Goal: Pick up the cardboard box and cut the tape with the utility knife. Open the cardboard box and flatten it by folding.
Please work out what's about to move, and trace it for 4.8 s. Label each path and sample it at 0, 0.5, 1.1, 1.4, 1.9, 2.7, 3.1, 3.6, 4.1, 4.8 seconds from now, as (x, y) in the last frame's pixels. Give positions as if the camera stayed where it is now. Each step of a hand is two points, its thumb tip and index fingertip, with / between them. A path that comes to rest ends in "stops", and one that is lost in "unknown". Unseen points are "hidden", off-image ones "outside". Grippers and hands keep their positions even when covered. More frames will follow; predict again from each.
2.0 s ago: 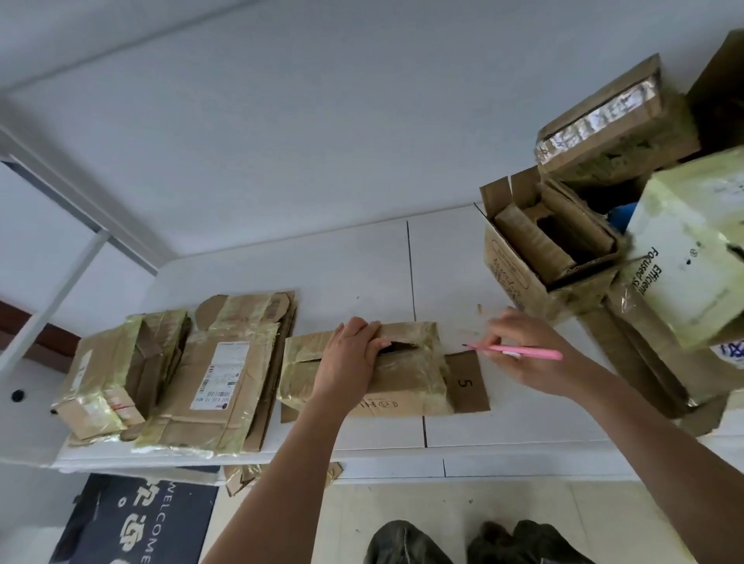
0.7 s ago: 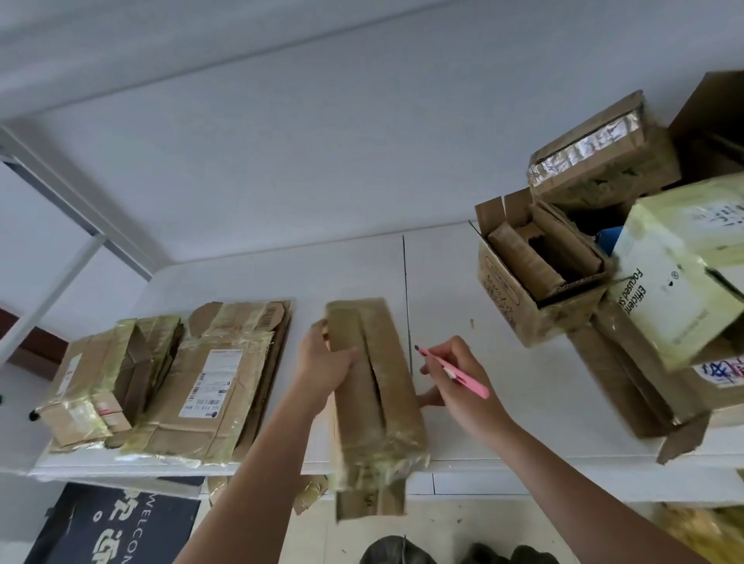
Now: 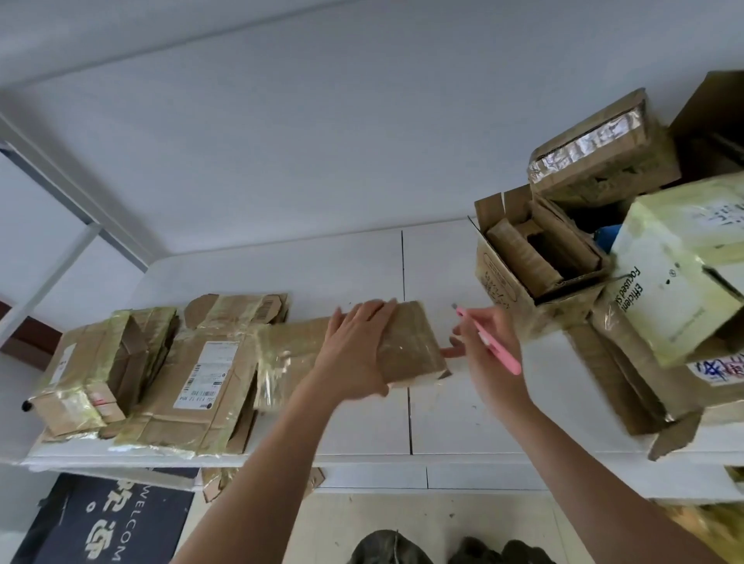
long taped HUYO cardboard box: (349, 354) (357, 345) (358, 337) (358, 336) (356, 338) (335, 371) (355, 359) (380, 362) (370, 368) (376, 369)
pink utility knife: (489, 341) (495, 332) (495, 331) (500, 339) (513, 359) (473, 372) stops
left hand: (390, 388)/(389, 295) (417, 373)/(402, 291) (417, 361)/(404, 286) (416, 362)/(404, 285) (415, 365)/(403, 288) (326, 311)/(311, 342) (332, 332)/(326, 338) (347, 334)/(348, 350) (344, 360)/(344, 353) (341, 357)/(339, 353)
right hand: (461, 318)/(463, 319) (462, 313)/(462, 324) (462, 318)/(468, 328) (467, 329)/(473, 336) (474, 348)/(478, 356) (420, 359)/(412, 327) (356, 342)/(363, 296) (387, 348)/(389, 309) (346, 376)/(377, 316) (394, 340)/(389, 316)

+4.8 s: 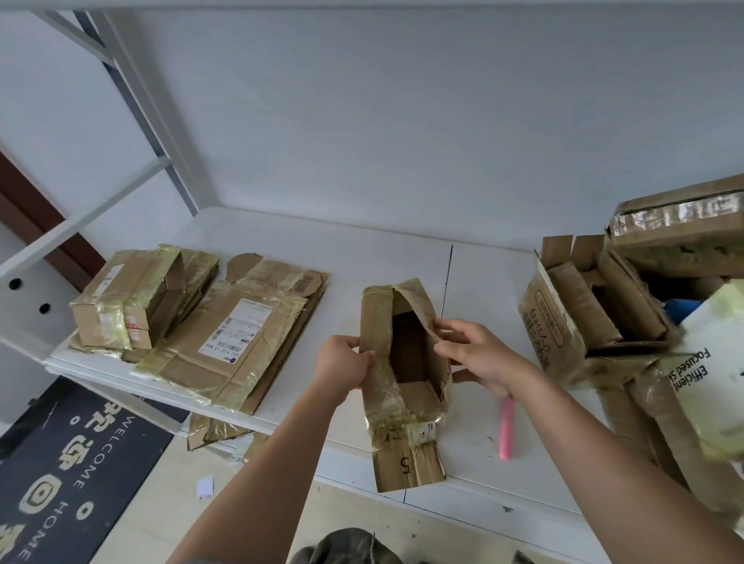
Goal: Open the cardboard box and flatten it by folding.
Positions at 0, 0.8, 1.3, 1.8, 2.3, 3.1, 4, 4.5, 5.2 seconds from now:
long taped HUYO cardboard box: (405, 372) (421, 378) (419, 384) (419, 363) (388, 332) (394, 336) stops
pink utility knife: (507, 421) (507, 421) (507, 421) (507, 421) (511, 420) (548, 376) (531, 345) (530, 350) (546, 353)
left hand: (373, 350)/(370, 345) (414, 321)/(399, 273) (384, 332)/(404, 284) (437, 311)/(408, 255) (402, 353)/(412, 305) (448, 362)/(439, 319) (453, 367)/(441, 328) (448, 364)/(446, 330) (448, 365)/(446, 330)
right hand: (433, 349)/(430, 324) (424, 302)/(476, 262) (463, 321)/(470, 275) (458, 305)/(488, 311) (492, 361)/(486, 364) (508, 360)/(520, 368) (503, 328)/(506, 344) (495, 335)/(514, 349) (515, 336)/(519, 347)

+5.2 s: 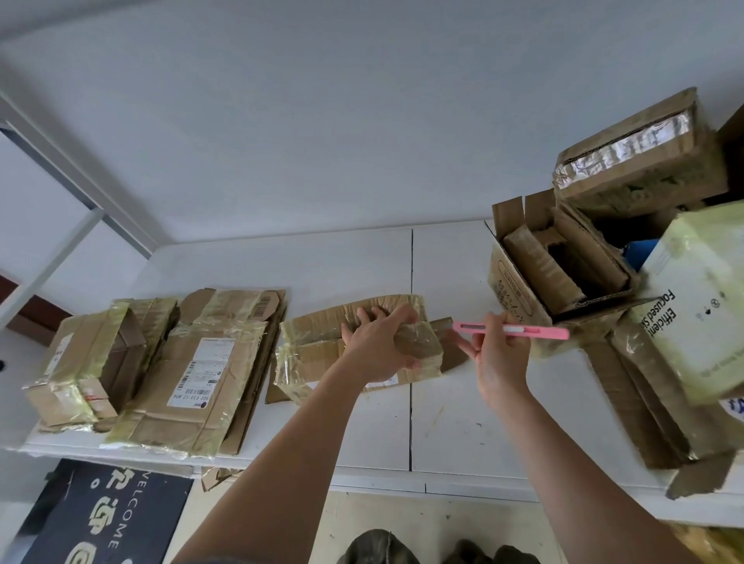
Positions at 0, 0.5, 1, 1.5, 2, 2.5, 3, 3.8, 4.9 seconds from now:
pink utility knife: (509, 330) (488, 330) (512, 345) (510, 356) (507, 357) (533, 410) (437, 447) stops
left hand: (420, 362)/(412, 325) (420, 364)/(412, 325) (419, 365)/(412, 326) (420, 369)/(408, 330) (420, 367)/(406, 331) (402, 338)/(373, 306) (358, 327)/(343, 313) (332, 371)/(314, 333) (369, 354)/(368, 325)
right hand: (481, 316)/(485, 328) (458, 315)/(472, 329) (476, 331)/(488, 344) (468, 337)/(482, 353) (464, 340)/(478, 357) (487, 348)/(491, 360) (436, 358)/(440, 339) (358, 328)/(399, 298) (417, 362)/(408, 321)

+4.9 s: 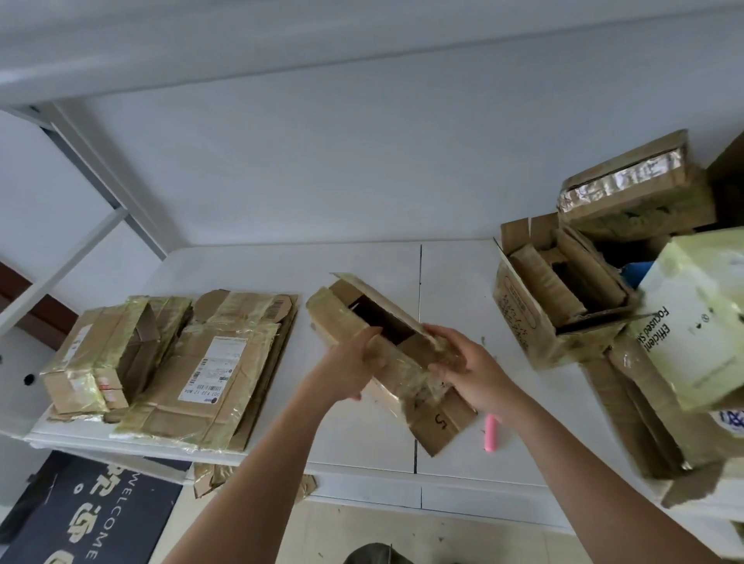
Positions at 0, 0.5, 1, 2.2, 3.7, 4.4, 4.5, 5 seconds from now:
long taped HUYO cardboard box: (384, 355) (378, 349) (368, 344) (361, 339) (368, 313) (364, 316) (366, 315) (350, 336)
pink utility knife: (489, 428) (497, 407) (525, 388) (485, 360) (487, 405) stops
left hand: (382, 355)/(381, 329) (402, 376)/(416, 336) (408, 388)/(394, 358) (402, 349)/(402, 342) (334, 321)/(315, 298) (317, 284)/(297, 262) (318, 282)/(310, 272) (295, 320)/(285, 318)
right hand: (428, 365)/(421, 326) (502, 384)/(485, 364) (500, 381)/(508, 383) (444, 352)/(444, 356) (450, 315)/(455, 286) (428, 400)/(406, 379) (431, 395)/(414, 377) (402, 330)/(406, 322)

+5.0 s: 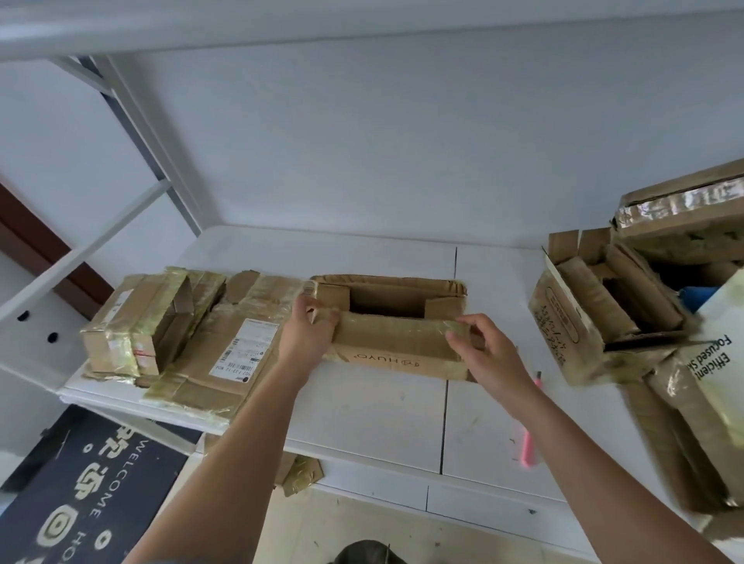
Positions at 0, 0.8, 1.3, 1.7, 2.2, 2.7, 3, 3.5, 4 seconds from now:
long taped HUYO cardboard box: (389, 329) (403, 346) (409, 338) (415, 342) (393, 369) (403, 378) (403, 374) (310, 316) (235, 350)
left hand: (335, 307)/(324, 304) (359, 347)/(324, 292) (365, 336)/(322, 307) (336, 349)/(348, 300) (329, 388)/(310, 393) (347, 386)/(327, 368) (349, 384)/(309, 354) (244, 327)/(231, 327) (205, 386)/(132, 370)
right hand: (447, 328)/(448, 321) (447, 402)/(460, 317) (464, 364)/(486, 313) (452, 342)/(494, 315) (493, 396)/(452, 363) (434, 380)/(439, 350) (445, 382)/(441, 348) (351, 321)/(387, 285) (274, 354)/(281, 329)

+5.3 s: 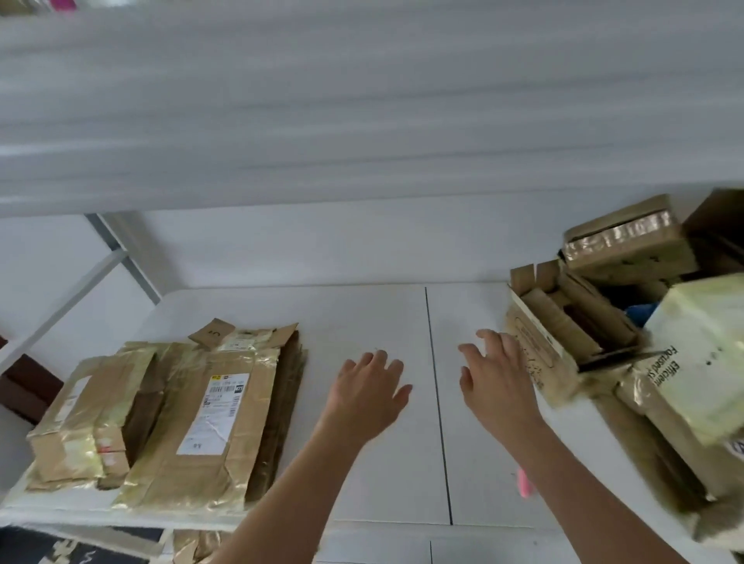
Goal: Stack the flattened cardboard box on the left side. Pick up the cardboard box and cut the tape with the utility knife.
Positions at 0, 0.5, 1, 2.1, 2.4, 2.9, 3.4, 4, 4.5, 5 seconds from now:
pink utility knife: (523, 479) (523, 479) (523, 479) (523, 479) (523, 479) (529, 474) (502, 370) (467, 381) (506, 379) (460, 348)
brown cardboard box with handwriting and barcode flap: (567, 343) (519, 341) (368, 416) (362, 421) (360, 402) (357, 426) (377, 416) (389, 401) (438, 408) (435, 410)
small cardboard box with white shipping label: (570, 320) (546, 315) hidden (513, 340) stops
left hand: (410, 378)/(397, 361) (465, 367)/(447, 351) (406, 356)/(365, 345) (351, 383)/(316, 393) (347, 347)/(334, 349) (397, 380)/(374, 349) (369, 364)/(361, 340) (359, 366)/(352, 345) (424, 383)/(393, 357) (415, 385)/(388, 356)
right hand: (471, 377)/(471, 356) (537, 377)/(524, 345) (458, 372)/(443, 369) (488, 349)/(504, 325) (427, 400)/(429, 359) (517, 441)/(507, 410) (484, 376)/(495, 380) (433, 364)/(433, 362) (472, 363)/(471, 361) (434, 342)/(436, 345)

